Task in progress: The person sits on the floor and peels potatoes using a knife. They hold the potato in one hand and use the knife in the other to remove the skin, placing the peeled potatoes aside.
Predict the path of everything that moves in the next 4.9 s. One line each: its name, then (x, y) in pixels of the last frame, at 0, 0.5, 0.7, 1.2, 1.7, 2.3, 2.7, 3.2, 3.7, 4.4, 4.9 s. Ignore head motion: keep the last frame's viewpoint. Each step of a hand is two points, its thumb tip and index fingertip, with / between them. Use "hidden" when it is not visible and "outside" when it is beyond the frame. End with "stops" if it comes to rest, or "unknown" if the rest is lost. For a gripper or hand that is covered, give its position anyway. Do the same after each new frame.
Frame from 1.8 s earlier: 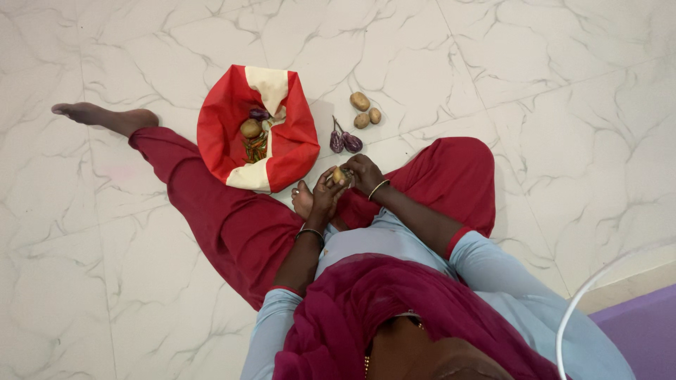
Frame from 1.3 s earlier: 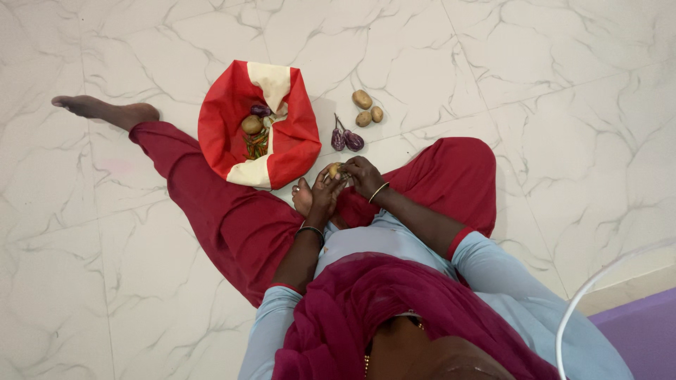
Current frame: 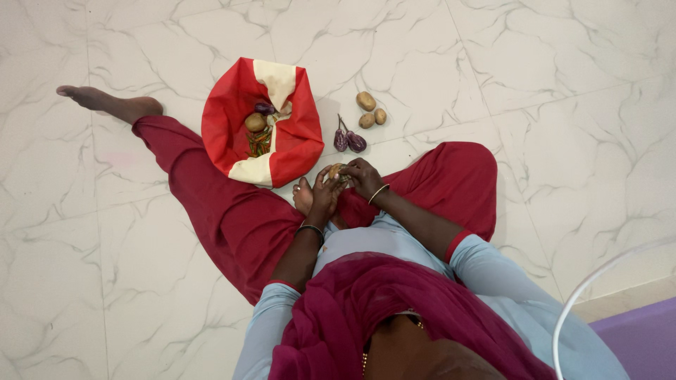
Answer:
left hand: (337, 173)/(331, 164) (338, 173)/(332, 165) (343, 176)/(335, 166) (339, 175)/(333, 165) (337, 173)/(331, 165) (339, 176)/(334, 164) (347, 179)/(341, 168) stops

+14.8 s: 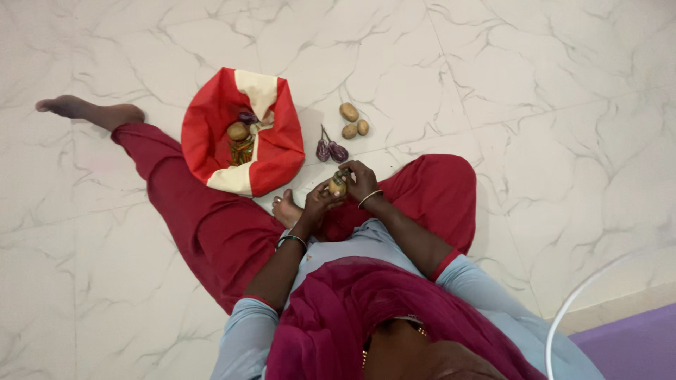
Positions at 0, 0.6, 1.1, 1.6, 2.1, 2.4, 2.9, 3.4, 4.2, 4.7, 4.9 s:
small brown potato: (337, 186) (350, 178) (344, 177) (346, 175) (345, 175) (339, 177) (328, 186) stops
small dark green scraper: (342, 175) (358, 166) (355, 164) (359, 164) (356, 162) (351, 165) (333, 173) (332, 179) (338, 183) (343, 184) (344, 182)
left hand: (338, 193)/(335, 180) (356, 188)/(346, 167) (352, 183)/(342, 166) (352, 181)/(344, 164) (350, 181)/(342, 166) (346, 183)/(336, 167) (324, 188)/(323, 179) (327, 192)/(327, 183) (330, 187)/(327, 180) (335, 190)/(328, 181) (336, 191)/(328, 181)
right hand: (344, 177)/(342, 167) (357, 168)/(358, 156) (358, 169)/(354, 156) (359, 168)/(356, 155) (356, 166)/(355, 154) (353, 168)/(351, 155) (334, 173)/(330, 162) (335, 180)/(330, 170) (340, 187)/(337, 176) stops

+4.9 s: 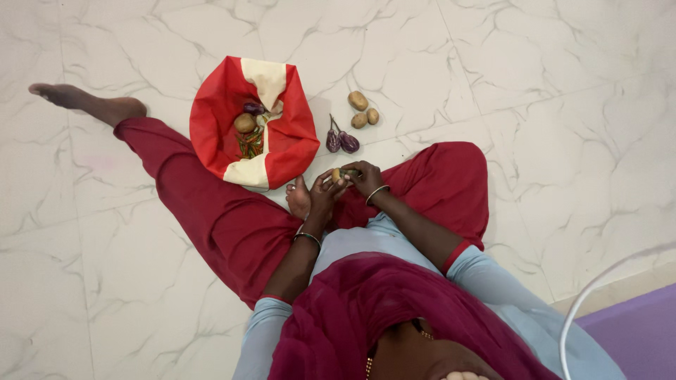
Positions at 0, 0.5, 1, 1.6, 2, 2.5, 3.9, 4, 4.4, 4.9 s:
left hand: (342, 182)/(332, 172) (345, 184)/(337, 172) (346, 185)/(337, 174) (342, 181)/(333, 168) (340, 178)/(337, 166) (333, 176)/(333, 164) (350, 182)/(351, 175) (350, 182)/(348, 174) (336, 174)/(338, 170) (349, 183)/(346, 174)

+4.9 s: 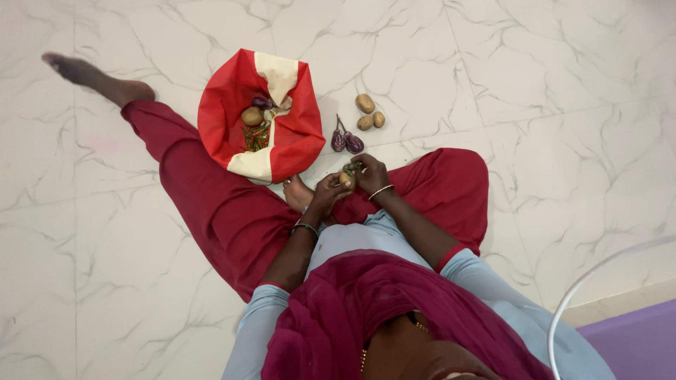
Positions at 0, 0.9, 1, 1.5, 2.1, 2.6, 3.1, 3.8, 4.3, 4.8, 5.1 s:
left hand: (349, 182)/(346, 173) (345, 179)/(342, 170) (344, 179)/(342, 171) (339, 175)/(338, 166) stops
right hand: (357, 169)/(355, 160) (349, 169)/(345, 162) (348, 169)/(343, 161) (351, 178)/(337, 162) (347, 176)/(341, 165) (351, 176)/(343, 167) (353, 175)/(344, 166) (351, 174)/(345, 166) (349, 177)/(342, 167) (348, 179)/(341, 169) (352, 170)/(346, 161)

